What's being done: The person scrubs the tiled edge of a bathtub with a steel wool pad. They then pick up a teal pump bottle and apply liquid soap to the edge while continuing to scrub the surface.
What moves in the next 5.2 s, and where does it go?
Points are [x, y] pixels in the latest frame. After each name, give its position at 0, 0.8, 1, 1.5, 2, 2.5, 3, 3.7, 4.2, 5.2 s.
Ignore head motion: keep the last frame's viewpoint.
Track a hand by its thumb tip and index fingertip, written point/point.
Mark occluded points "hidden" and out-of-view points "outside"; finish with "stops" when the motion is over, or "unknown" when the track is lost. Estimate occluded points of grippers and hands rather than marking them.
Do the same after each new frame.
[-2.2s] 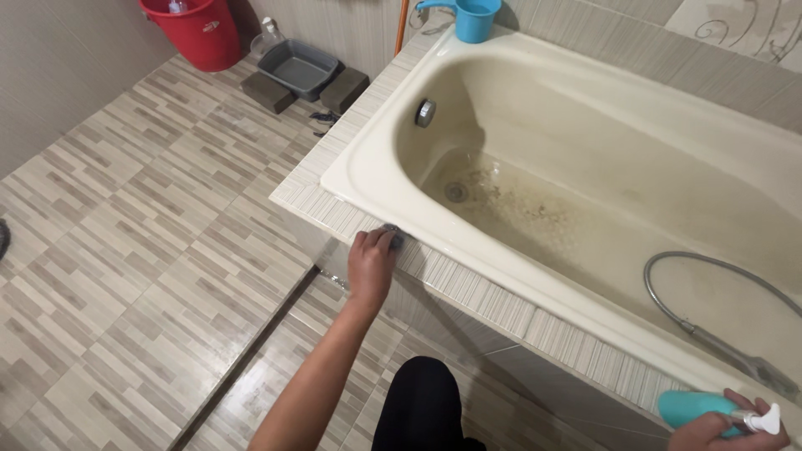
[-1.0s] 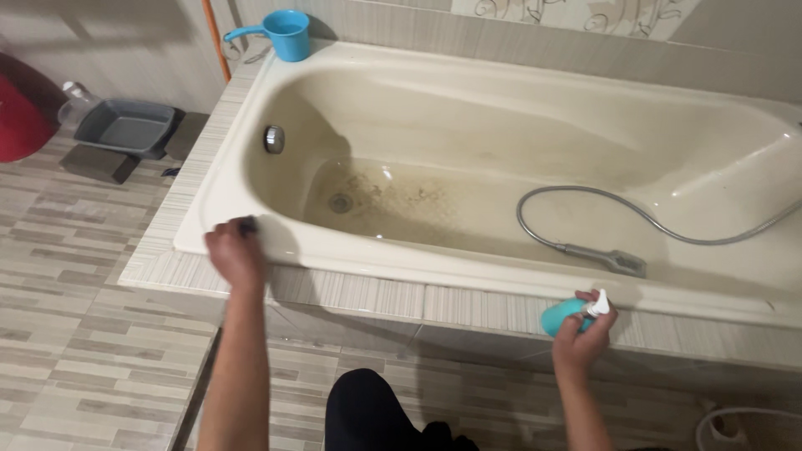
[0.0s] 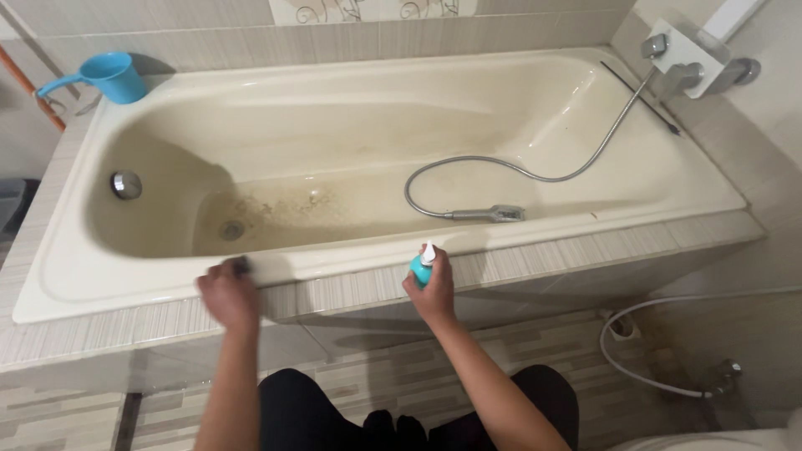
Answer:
steel wool pad: [239, 266] [251, 264] [355, 251] [249, 264] [349, 255] [213, 266] [342, 262] [13, 312] [94, 297] [269, 270]
teal pump bottle: [424, 267] [444, 260] [444, 260] [442, 261] [442, 261] [441, 263] [442, 273] [453, 276] [450, 288] [444, 276]
left hand: [240, 276]/[237, 263] [253, 274]/[247, 256] [354, 257]/[353, 241] [250, 271]/[246, 260] [350, 266]/[348, 247] [219, 277]/[214, 265] [348, 277]/[342, 258] [18, 320]/[6, 307] [93, 309]/[96, 293] [272, 286]/[267, 266]
right hand: [410, 274]/[425, 247] [433, 268]/[445, 245] [433, 266]/[445, 244] [432, 268]/[444, 244] [428, 268]/[445, 241] [429, 272]/[445, 242] [432, 277]/[451, 245] [443, 278]/[465, 254] [444, 278]/[467, 255] [433, 278]/[457, 257]

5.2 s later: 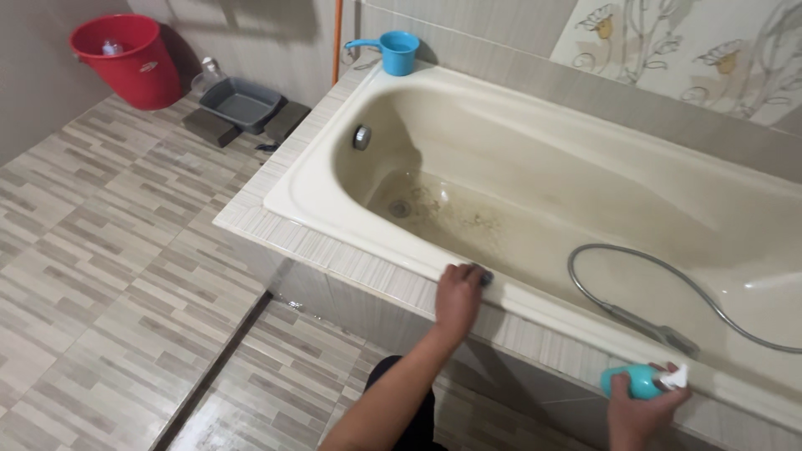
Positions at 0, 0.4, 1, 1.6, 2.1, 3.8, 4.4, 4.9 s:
steel wool pad: [480, 274] [426, 248] [554, 313] [446, 261] [585, 325] [442, 272] [400, 256] [401, 258]
teal pump bottle: [638, 381] [642, 386] [651, 383] [654, 380] [655, 380] [648, 383] [628, 379] [630, 384]
left hand: [474, 289]/[481, 271] [418, 253]/[425, 245] [541, 324]/[550, 304] [443, 269]/[446, 254] [572, 337]/[583, 314] [439, 281]/[439, 265] [395, 266]/[398, 249] [398, 273]/[399, 249]
right hand: [624, 374]/[667, 372] [623, 377]/[668, 370] [626, 380]/[667, 367] [630, 378]/[673, 367] [631, 377]/[672, 366] [623, 381]/[672, 377] [602, 378]/[651, 374] [603, 378]/[659, 380]

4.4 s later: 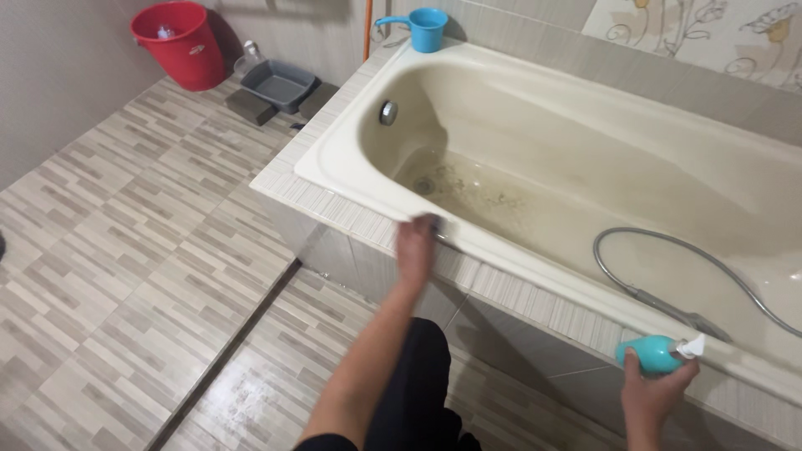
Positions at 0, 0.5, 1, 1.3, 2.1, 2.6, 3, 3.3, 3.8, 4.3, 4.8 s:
steel wool pad: [432, 223] [433, 224] [384, 191] [358, 186] [436, 218] [564, 277] [538, 261] [626, 306] [574, 277] [665, 343] [662, 340]
teal pump bottle: [657, 355] [659, 361] [492, 264] [461, 252] [630, 325] [643, 324] [696, 348] [694, 347] [702, 345] [793, 397] [786, 392]
left hand: [427, 231]/[431, 216] [429, 238]/[432, 216] [377, 197]/[382, 186] [356, 192]/[360, 185] [435, 230]/[439, 211] [553, 287]/[563, 268] [531, 272]/[536, 252] [616, 319]/[628, 295] [569, 288]/[574, 268] [648, 350]/[666, 330] [645, 343]/[662, 332]
right hand: [628, 353]/[682, 351] [631, 354]/[690, 359] [475, 272]/[502, 248] [446, 261]/[466, 235] [608, 327]/[644, 308] [621, 332]/[661, 318] [668, 351]/[718, 340] [667, 351]/[717, 338] [675, 349]/[728, 338] [761, 391]/outside [753, 389]/outside

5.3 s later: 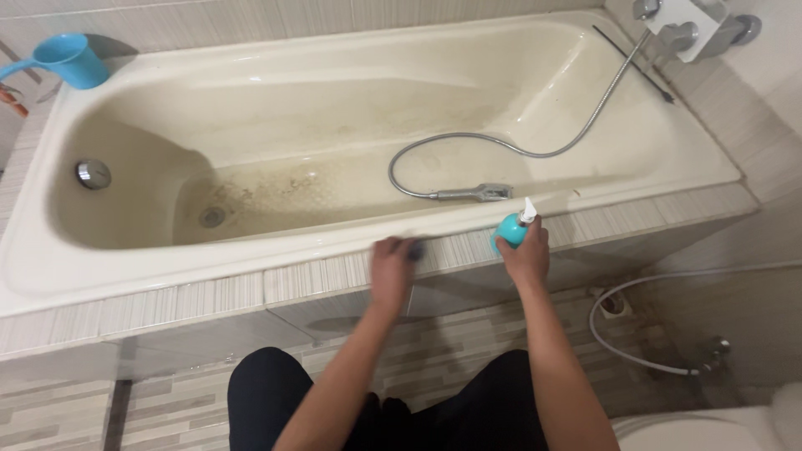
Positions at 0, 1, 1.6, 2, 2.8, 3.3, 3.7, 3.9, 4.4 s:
steel wool pad: [414, 249] [414, 260] [88, 322] [268, 280] [52, 322] [121, 293] [119, 296] [121, 301] [81, 313]
left hand: [406, 265]/[410, 241] [408, 271]/[414, 252] [95, 335]/[79, 326] [275, 294]/[259, 280] [63, 330]/[41, 329] [160, 297]/[144, 286] [146, 304]/[117, 290] [148, 315]/[120, 293] [103, 309]/[74, 302]

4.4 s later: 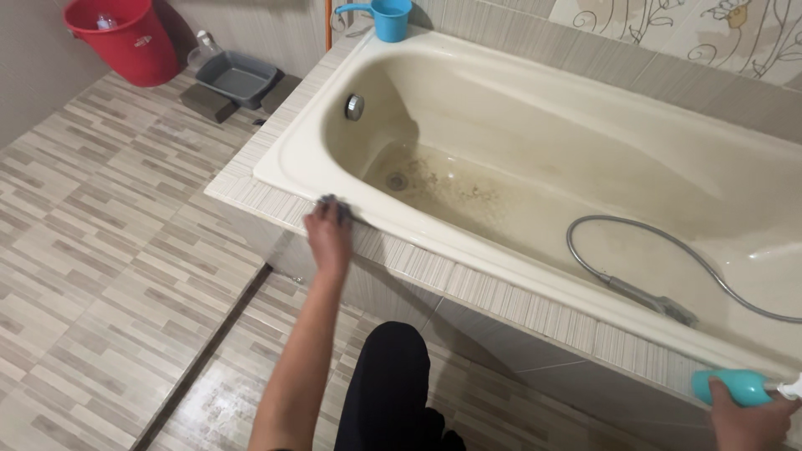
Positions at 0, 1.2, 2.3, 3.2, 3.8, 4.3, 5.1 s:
steel wool pad: [332, 207] [439, 222] [340, 182] [498, 248] [338, 189] [501, 254] [428, 220]
left hand: [345, 213]/[333, 197] [443, 240]/[447, 239] [338, 197]/[343, 191] [497, 267]/[505, 258] [345, 205]/[347, 191] [497, 271]/[504, 254] [432, 235]/[436, 223]

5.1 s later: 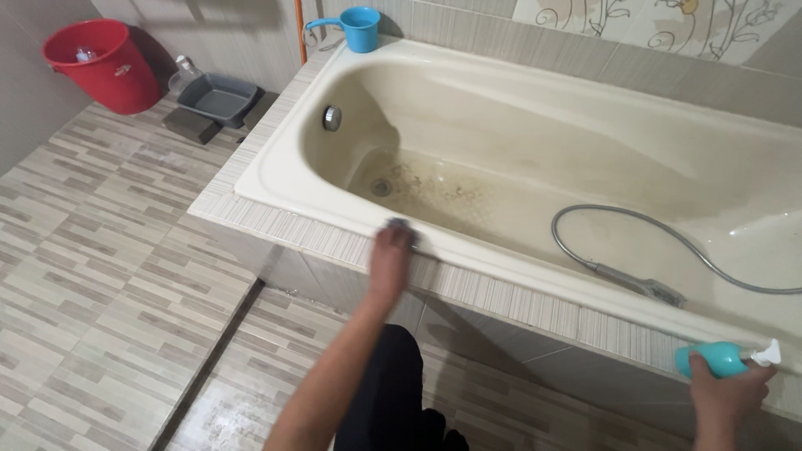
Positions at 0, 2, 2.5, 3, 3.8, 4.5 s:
steel wool pad: [401, 231] [309, 213] [263, 194] [331, 190] [309, 213] [506, 271]
left hand: [406, 245]/[409, 233] [313, 234]/[311, 211] [265, 209]/[269, 195] [341, 202]/[343, 199] [315, 227]/[318, 218] [500, 286]/[506, 276]
right hand: [691, 355]/[755, 362] [689, 350]/[728, 352] unknown

